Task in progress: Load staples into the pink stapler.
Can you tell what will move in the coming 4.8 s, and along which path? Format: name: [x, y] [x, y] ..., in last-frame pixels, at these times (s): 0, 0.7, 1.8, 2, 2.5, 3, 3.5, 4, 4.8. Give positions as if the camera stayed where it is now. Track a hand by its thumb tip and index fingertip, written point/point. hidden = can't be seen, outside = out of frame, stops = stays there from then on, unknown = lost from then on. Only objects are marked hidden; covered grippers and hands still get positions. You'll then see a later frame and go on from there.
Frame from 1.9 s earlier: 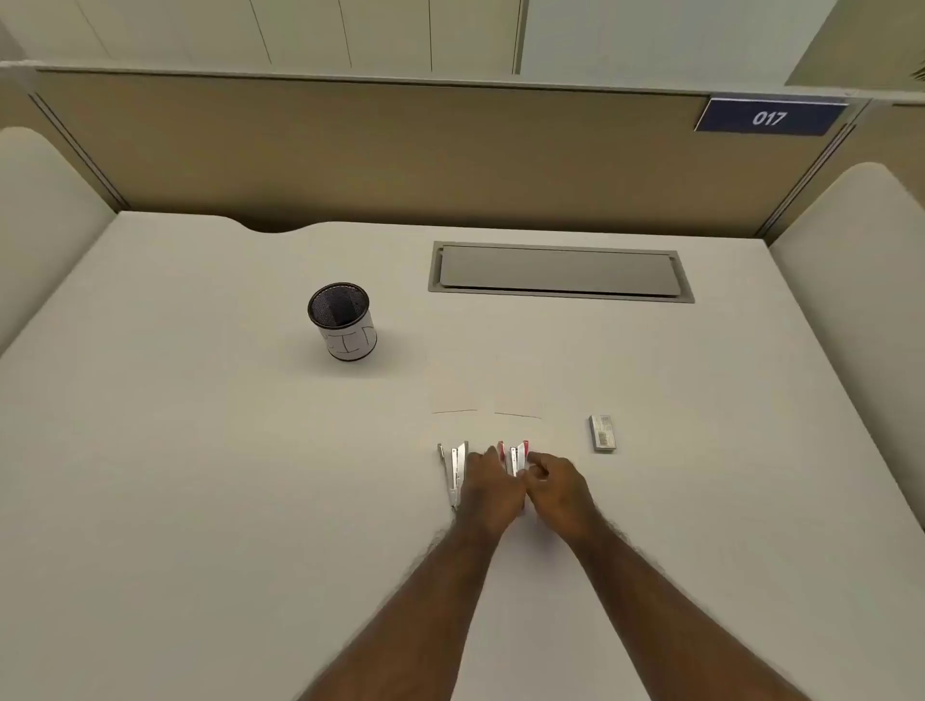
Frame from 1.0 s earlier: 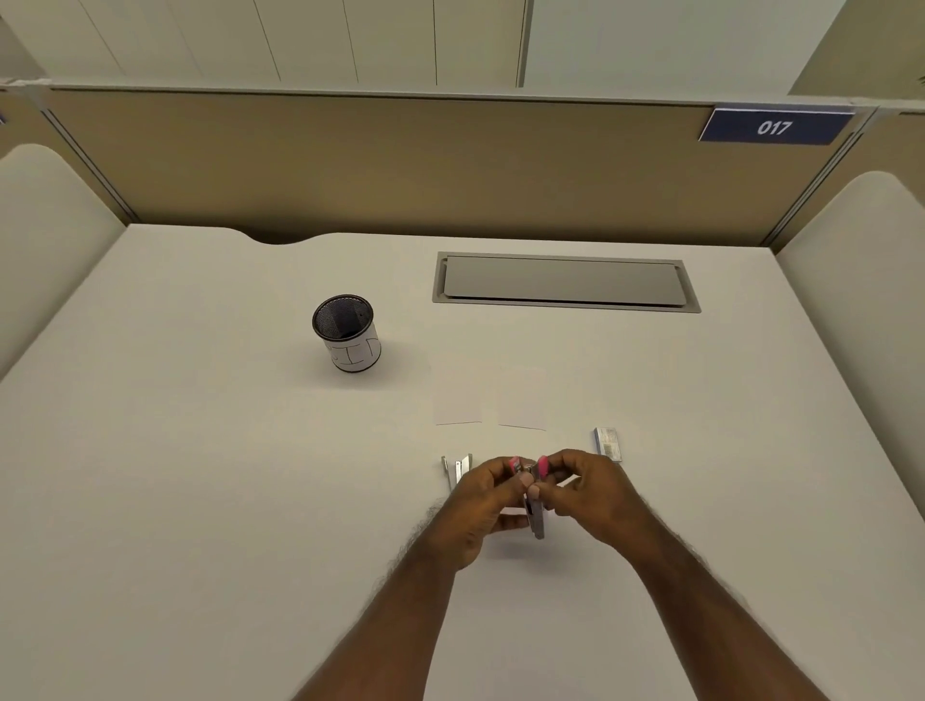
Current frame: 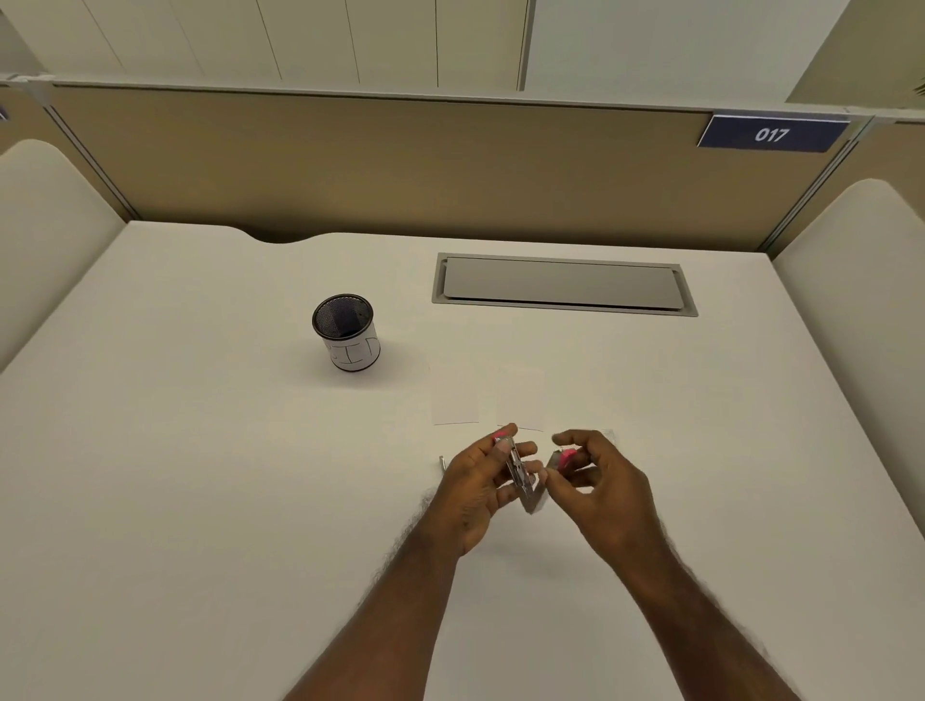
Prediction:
pink stapler: [530, 483] [533, 517] [535, 526] [528, 507] [543, 487] [542, 497] [541, 503] [542, 515] [540, 521]
left hand: [506, 440]/[518, 429] [525, 457]/[544, 459] [528, 471]/[548, 473] [521, 453]/[541, 450] [535, 441]/[559, 439] [532, 443]/[554, 447] [534, 448]/[556, 447] [538, 461]/[559, 466] [533, 469]/[554, 475]
right hand: [540, 471]/[552, 448] [547, 547]/[545, 518] [540, 495]/[538, 487] [532, 507]/[533, 505] [568, 451]/[550, 422] [553, 475]/[540, 477] [548, 467]/[544, 462] [548, 478]/[543, 473] [541, 500]/[547, 501]

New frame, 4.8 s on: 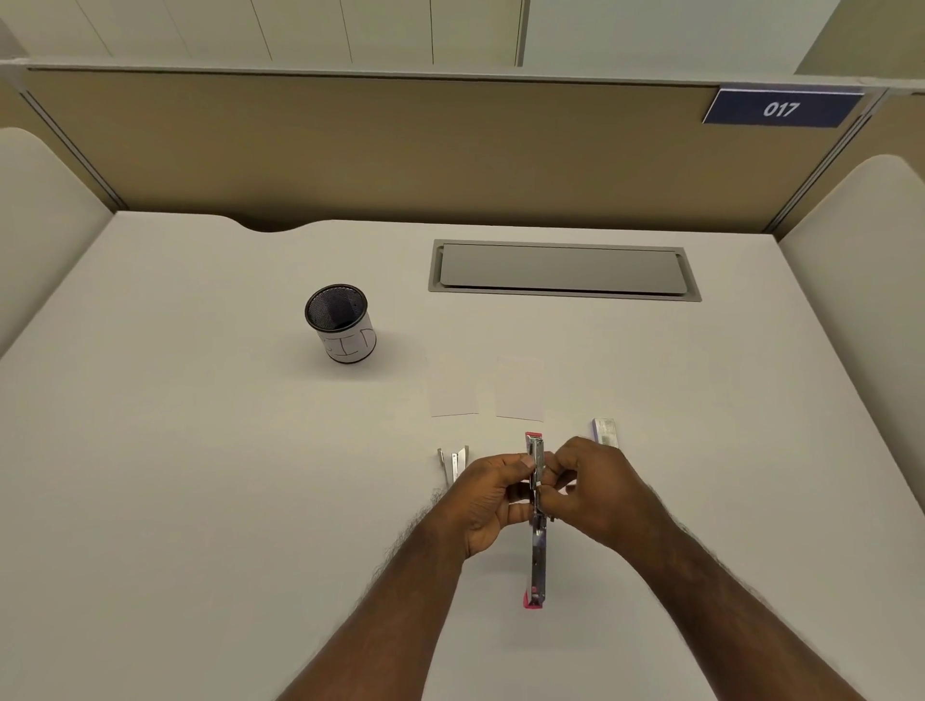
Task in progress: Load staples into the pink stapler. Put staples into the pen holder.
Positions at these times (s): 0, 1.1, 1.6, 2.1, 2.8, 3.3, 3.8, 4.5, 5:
pink stapler: [538, 520] [525, 517] [528, 514] [523, 514] [541, 542] stops
short strip of staples: hidden [556, 487] [562, 499] [560, 500] [496, 453] [380, 373] [334, 320] hidden hidden
left hand: [532, 462]/[553, 468] [527, 466]/[525, 482] [531, 461]/[527, 479] [531, 461]/[521, 472] [423, 445]/[409, 409] [367, 427]/[346, 387] [361, 415]/[345, 386] [361, 422]/[350, 396] [414, 459]/[407, 432]
right hand: [540, 495]/[546, 495] [566, 491]/[555, 483] [568, 502]/[561, 493] [567, 504]/[559, 493] [496, 454]/[493, 441] [381, 373]/[383, 364] [337, 316]/[338, 314] [347, 331]/[349, 328] [470, 474]/[499, 421]

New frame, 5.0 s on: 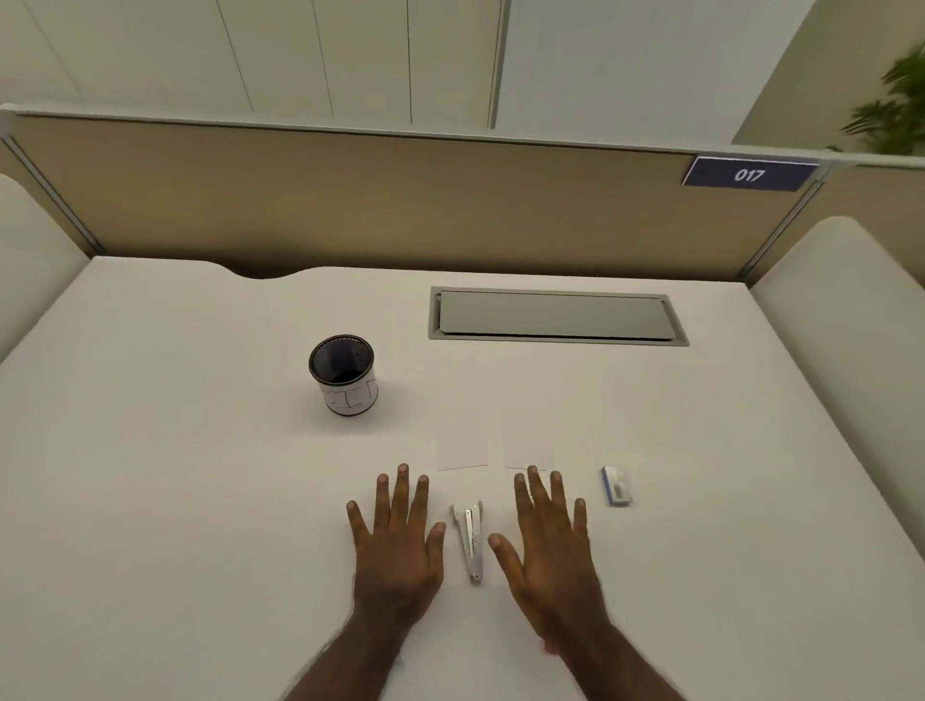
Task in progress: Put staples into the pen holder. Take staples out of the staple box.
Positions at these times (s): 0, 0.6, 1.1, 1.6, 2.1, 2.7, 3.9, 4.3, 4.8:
small staple box: [616, 486] [616, 486] [613, 489] [635, 487] [628, 483] [620, 485] [635, 500] [634, 491] [639, 487]
left hand: [435, 518]/[422, 487] [581, 574]/[568, 513] [608, 544]/[601, 490] [628, 478]/[632, 457] [627, 482]/[621, 461] [608, 477]/[615, 459] [629, 483]/[634, 480] [618, 473]/[628, 469] [620, 468]/[634, 461]
right hand: [499, 535]/[523, 474] [629, 532]/[639, 494] [624, 502]/[625, 491] [634, 517]/[649, 501] [638, 514]/[646, 493] [654, 528]/[650, 507] [665, 513]/[669, 527] [695, 518]/[696, 526] [696, 534]/[689, 533]

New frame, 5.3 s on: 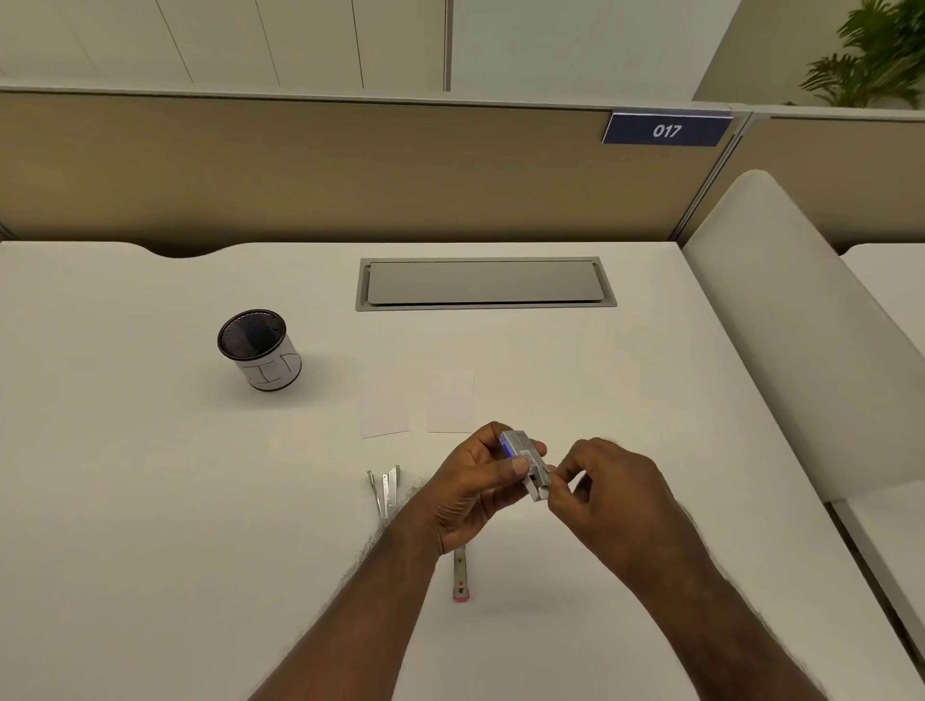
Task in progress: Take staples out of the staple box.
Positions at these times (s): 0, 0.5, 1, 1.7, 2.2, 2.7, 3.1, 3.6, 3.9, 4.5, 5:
small staple box: [523, 458] [526, 455] [528, 454] [520, 437] [523, 440] [529, 447] [531, 444] [532, 441] [531, 444] [530, 443] [544, 438]
strip of staples: hidden hidden [559, 474] [555, 483] [559, 486] [559, 492] [560, 496] [559, 490] [561, 487] [562, 493] [571, 489]
left hand: [530, 461]/[528, 446] [538, 466]/[528, 439] [540, 464]/[530, 439] [533, 438]/[527, 405] [534, 466]/[536, 414] [533, 472]/[543, 418] [535, 459]/[543, 414] [528, 442]/[535, 416] [536, 459]/[538, 418] [534, 477]/[540, 414] [552, 465]/[556, 408]
right hand: [545, 477]/[561, 489] [556, 473]/[536, 453] [567, 473]/[552, 470] [561, 486]/[535, 458] [562, 490]/[542, 456] [563, 497]/[547, 466] [565, 500]/[551, 474] [566, 493]/[551, 462] [567, 491]/[554, 468] [570, 494]/[561, 484] [581, 488]/[567, 474]

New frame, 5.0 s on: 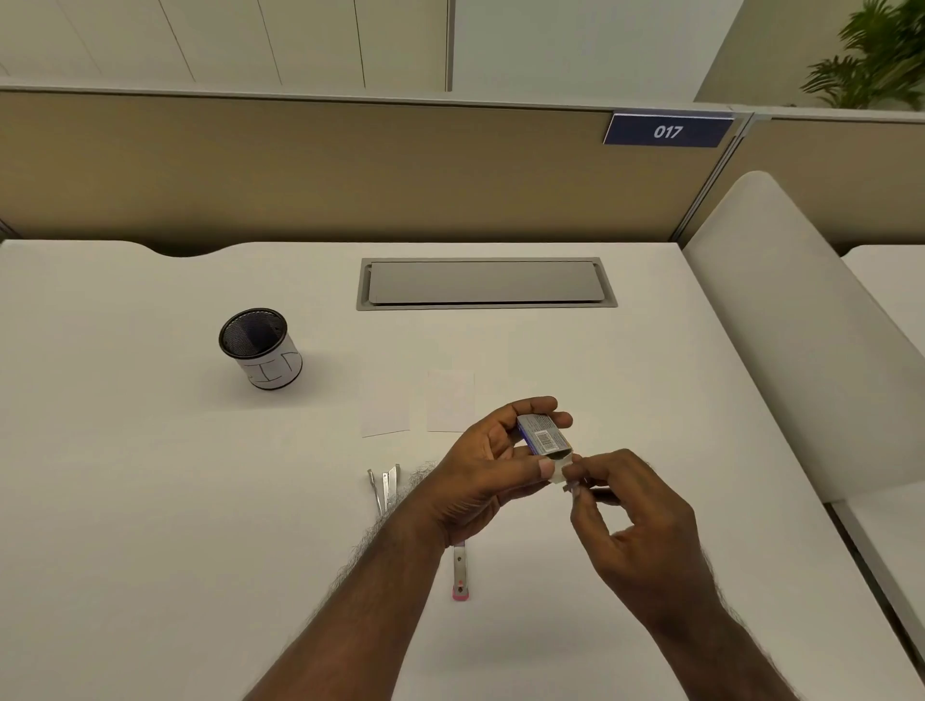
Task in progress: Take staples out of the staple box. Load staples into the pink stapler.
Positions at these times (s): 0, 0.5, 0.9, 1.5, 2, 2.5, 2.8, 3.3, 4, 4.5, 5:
pink stapler: [460, 565] [460, 565] [460, 565] [460, 565] [460, 565] [460, 565] [460, 565] [460, 565] [453, 522] [458, 521] [474, 517]
small staple box: [543, 437] [541, 439] [541, 437] [539, 439] [529, 461] [533, 476] [541, 468] [539, 469] [539, 469] [539, 469] hidden
strip of staples: [571, 487] [573, 483] [573, 484] [552, 507] [563, 513] [568, 523] [568, 527] [493, 526] [469, 522] [483, 516] [489, 479]
left hand: [552, 464]/[556, 407] [538, 445]/[554, 403] [540, 445]/[551, 401] [540, 443]/[554, 406] [531, 462]/[538, 433] [535, 480]/[530, 455] [538, 457]/[531, 431] [462, 478]/[435, 438] [440, 495]/[464, 494] [465, 499]/[464, 491] [487, 494]/[488, 474]
right hand: [581, 486]/[567, 472] [581, 486]/[567, 459] [582, 487]/[565, 453] [557, 527]/[554, 492] [570, 514]/[557, 503] [574, 527]/[563, 519] [571, 525]/[564, 518] [492, 523]/[484, 511] [471, 517]/[463, 513] [486, 514]/[477, 509] [492, 479]/[487, 471]

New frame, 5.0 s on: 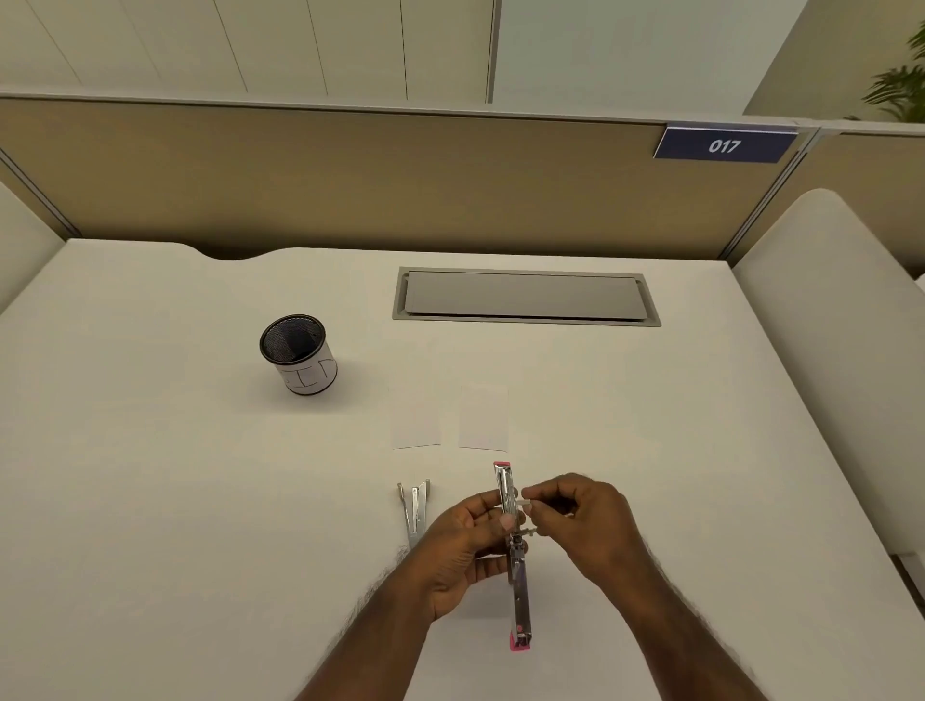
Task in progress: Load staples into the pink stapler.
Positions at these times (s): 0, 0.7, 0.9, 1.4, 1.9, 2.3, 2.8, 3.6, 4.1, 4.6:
pink stapler: [516, 555] [519, 555] [519, 558] [519, 558] [524, 572] [523, 577] [516, 581] [533, 588] [516, 567] [485, 551]
left hand: [522, 521]/[523, 500] [525, 516]/[528, 497] [524, 518]/[527, 499] [524, 513]/[537, 505] [525, 520]/[542, 505] [527, 522]/[545, 506] [520, 516]/[534, 504] [535, 521]/[550, 515] [515, 499]/[530, 487] [494, 500]/[507, 491]
right hand: [527, 506]/[523, 497] [523, 511]/[513, 508] [523, 519]/[512, 512] [523, 529]/[523, 513] [536, 518]/[527, 508] [531, 523]/[534, 501] [542, 486]/[542, 497] [535, 506]/[531, 506] [535, 549]/[542, 517] [556, 556]/[546, 534]

